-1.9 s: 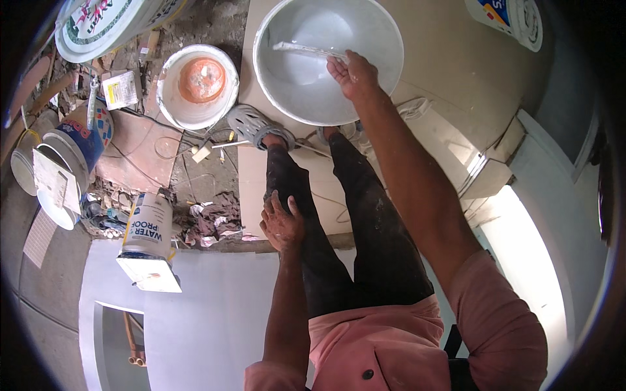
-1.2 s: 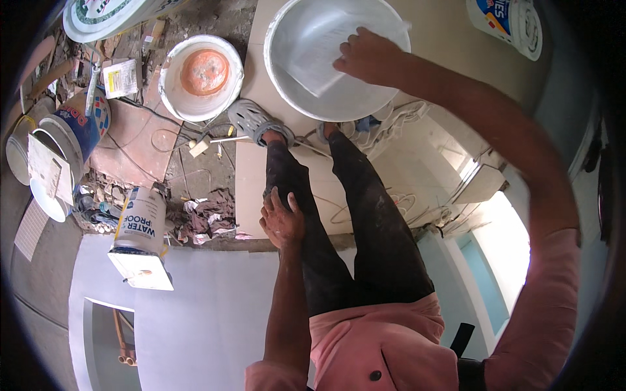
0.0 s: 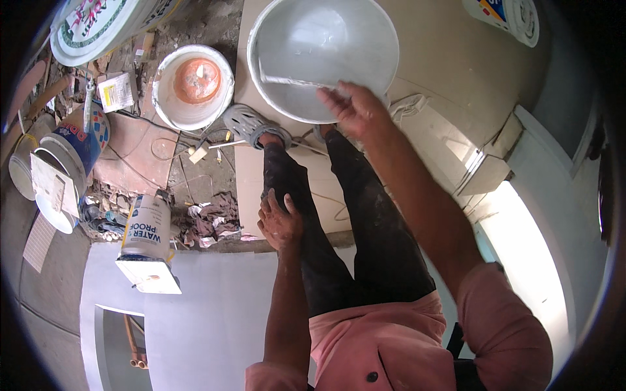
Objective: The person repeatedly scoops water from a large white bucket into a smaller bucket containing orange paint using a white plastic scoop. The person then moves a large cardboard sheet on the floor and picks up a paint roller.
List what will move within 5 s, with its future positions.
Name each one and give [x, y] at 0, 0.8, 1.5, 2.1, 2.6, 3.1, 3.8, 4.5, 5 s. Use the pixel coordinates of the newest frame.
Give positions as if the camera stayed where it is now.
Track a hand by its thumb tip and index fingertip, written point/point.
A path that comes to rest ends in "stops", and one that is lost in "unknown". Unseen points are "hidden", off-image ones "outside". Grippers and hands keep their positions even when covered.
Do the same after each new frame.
flat white plastic mixing board: [301, 76] [316, 67] [322, 64] [300, 44] [302, 79] [304, 61] [328, 68] [296, 43] [287, 58]
left hand: [288, 197]/[271, 192] [289, 198]/[272, 192] [287, 198]/[271, 192] [288, 199]/[271, 194] [288, 198]/[271, 192] [288, 198]/[271, 192] [284, 198]/[267, 193] [288, 200]/[271, 193] [241, 149]/[235, 156]
right hand: [342, 80]/[336, 81] [339, 53]/[339, 57] [367, 72]/[360, 70] [325, 42]/[327, 28] [343, 90]/[337, 90] [336, 65]/[331, 67] [360, 74]/[352, 68] [333, 52]/[331, 37] [370, 78]/[362, 78]

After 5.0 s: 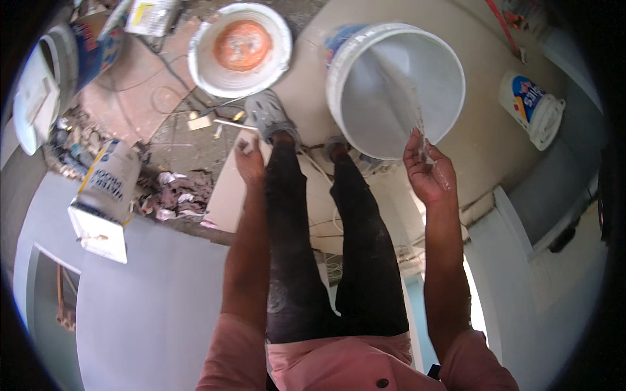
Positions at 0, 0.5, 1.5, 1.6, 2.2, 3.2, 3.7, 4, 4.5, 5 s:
flat white plastic mixing board: [403, 96] [387, 92] [382, 92] [383, 91] [391, 111] [391, 106] [391, 106] [391, 106] [391, 106] [400, 105]
small orange bucket coated in white: [240, 50] [240, 47] [103, 241] [98, 248] hidden [36, 105] [31, 116] hidden hidden [132, 58]
left hand: [257, 138]/[244, 142] [243, 83]/[242, 81] [129, 285]/[131, 278] [126, 289]/[128, 283] [22, 223]/[25, 223] [40, 110]/[40, 116] [31, 142]/[35, 138] [20, 167]/[23, 161] [11, 226]/[15, 211] [48, 192]/[51, 154]
right hand: [428, 139]/[419, 134] [415, 103]/[416, 107] [406, 104]/[403, 89] [406, 103]/[404, 88] [414, 136]/[431, 128] [324, 248]/[336, 253] [316, 253]/[324, 250] [309, 246]/[327, 238] [392, 176]/[408, 165] [382, 118]/[384, 114]

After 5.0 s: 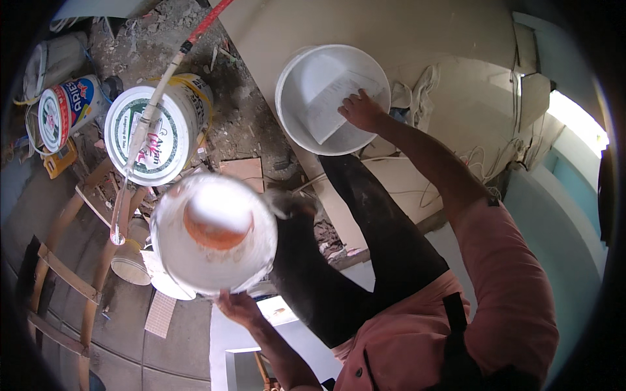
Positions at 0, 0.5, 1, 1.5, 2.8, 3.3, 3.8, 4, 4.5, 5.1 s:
flat white plastic mixing board: [337, 106] [326, 80] [352, 111] [351, 112] [350, 99] [316, 100] [311, 115] [311, 108] [342, 92] [313, 106]
small orange bucket coated in white: [214, 233] [244, 170] [265, 143] [288, 130] [245, 166] [248, 196] [233, 167] [235, 167] stops
left hand: [221, 294]/[213, 283] [238, 237]/[222, 230] [261, 202]/[251, 205] [303, 190]/[289, 197] [258, 211]/[252, 208] [270, 218]/[269, 215] [256, 182]/[257, 178] [253, 189]/[259, 188] [291, 200]/[297, 196] [342, 220]/[324, 213]
right hand: [348, 114]/[347, 110] [345, 99]/[348, 90] [351, 127]/[360, 128] [349, 129]/[361, 126] [354, 111]/[360, 107] [354, 100]/[347, 89] [350, 97]/[343, 96] [343, 95]/[334, 91] [361, 96]/[372, 85] [337, 114]/[336, 118]

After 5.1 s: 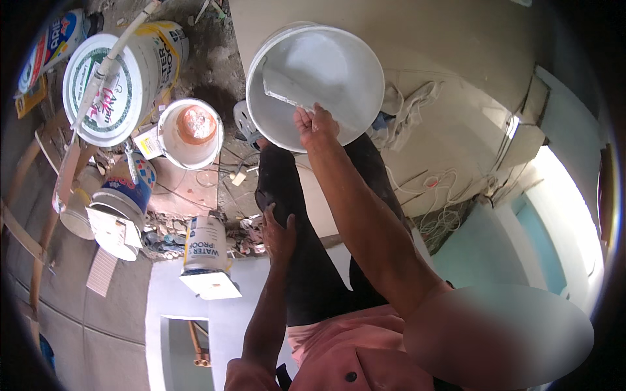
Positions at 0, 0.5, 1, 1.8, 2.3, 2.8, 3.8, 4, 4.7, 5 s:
flat white plastic mixing board: [291, 90] [315, 85] [316, 96] [311, 62] [303, 99] [326, 81] [307, 103] [313, 75] [299, 93] [324, 91]
left hand: [291, 218]/[273, 206] [346, 213]/[327, 209] [348, 221]/[334, 220] [330, 222]/[328, 214] [258, 301]/[255, 255] [251, 390]/[241, 377] [280, 376]/[270, 368] [276, 374]/[267, 364] [227, 168]/[233, 165] [210, 143]/[215, 143]
right hand: [317, 104]/[314, 107] [312, 96]/[319, 78] [348, 95]/[335, 95] [334, 73]/[344, 49] [334, 104]/[330, 102] [330, 79]/[332, 64] [319, 76]/[308, 70] [323, 67]/[319, 54] [327, 98]/[326, 95] [335, 89]/[342, 85]

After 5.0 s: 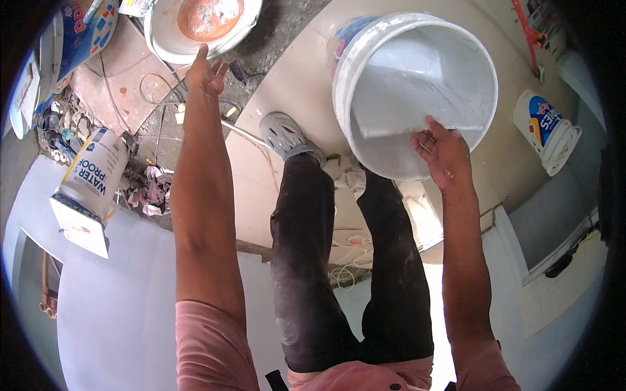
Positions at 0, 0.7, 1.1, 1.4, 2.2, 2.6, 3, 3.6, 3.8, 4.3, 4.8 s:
flat white plastic mixing board: [411, 108] [438, 125] [407, 105] [416, 65] [392, 94] [410, 90] [394, 88] [414, 104] [392, 89] [375, 115] [398, 112]
small orange bucket coated in white: [203, 22] [205, 172] [273, 251] [272, 245] [242, 243] [242, 243] [243, 241] [243, 240] [238, 242] [240, 236] [247, 235]
left hand: [206, 46]/[206, 53] [208, 218]/[211, 206] [277, 278]/[280, 270] [275, 273]/[272, 264] [241, 270]/[243, 262] [240, 270]/[245, 264] [243, 269]/[247, 261] [240, 269]/[244, 262] [236, 268]/[242, 262] [232, 265]/[238, 258] [233, 265]/[238, 256]
right hand: [431, 119]/[429, 119] [453, 162]/[438, 150] [425, 103]/[424, 93] [426, 99]/[438, 95] [422, 123]/[413, 121] [413, 92]/[421, 80] [429, 117]/[415, 102] [433, 103]/[422, 87] [431, 90]/[435, 71] [409, 125]/[402, 126] [411, 144]/[403, 133]

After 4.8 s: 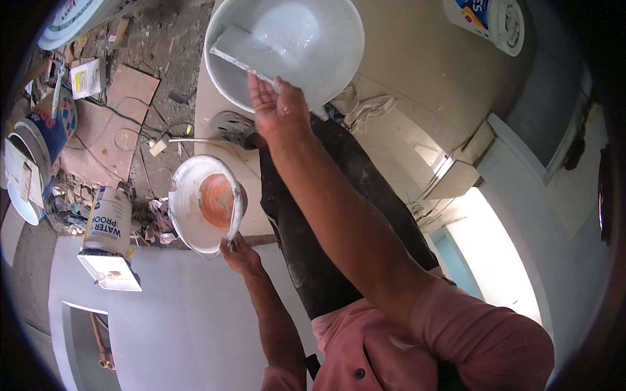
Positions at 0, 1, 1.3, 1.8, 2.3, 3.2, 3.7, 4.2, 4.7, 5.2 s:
flat white plastic mixing board: [256, 63] [279, 57] [284, 56] [286, 24] [248, 60] [272, 26] [264, 24] [261, 29] [261, 69] [258, 53]
small orange bucket coated in white: [207, 203] [212, 208] [215, 211] [208, 211] [209, 209] [160, 111] [191, 83] [177, 97] [174, 184] [196, 221]
left hand: [220, 240]/[226, 234] [226, 242]/[231, 237] [228, 243]/[233, 237] [222, 244]/[227, 238] [221, 243]/[227, 237] [204, 186]/[189, 187] [249, 156]/[234, 166] [211, 173]/[198, 180] [189, 233]/[188, 228] [207, 256]/[208, 251]
right hand: [280, 77]/[273, 74] [315, 52]/[298, 50] [300, 49]/[302, 43] [295, 40]/[309, 23] [283, 78]/[273, 77] [298, 45]/[291, 23] [294, 34]/[288, 25] [292, 51]/[292, 33] [287, 56]/[286, 59] [296, 56]/[292, 56]

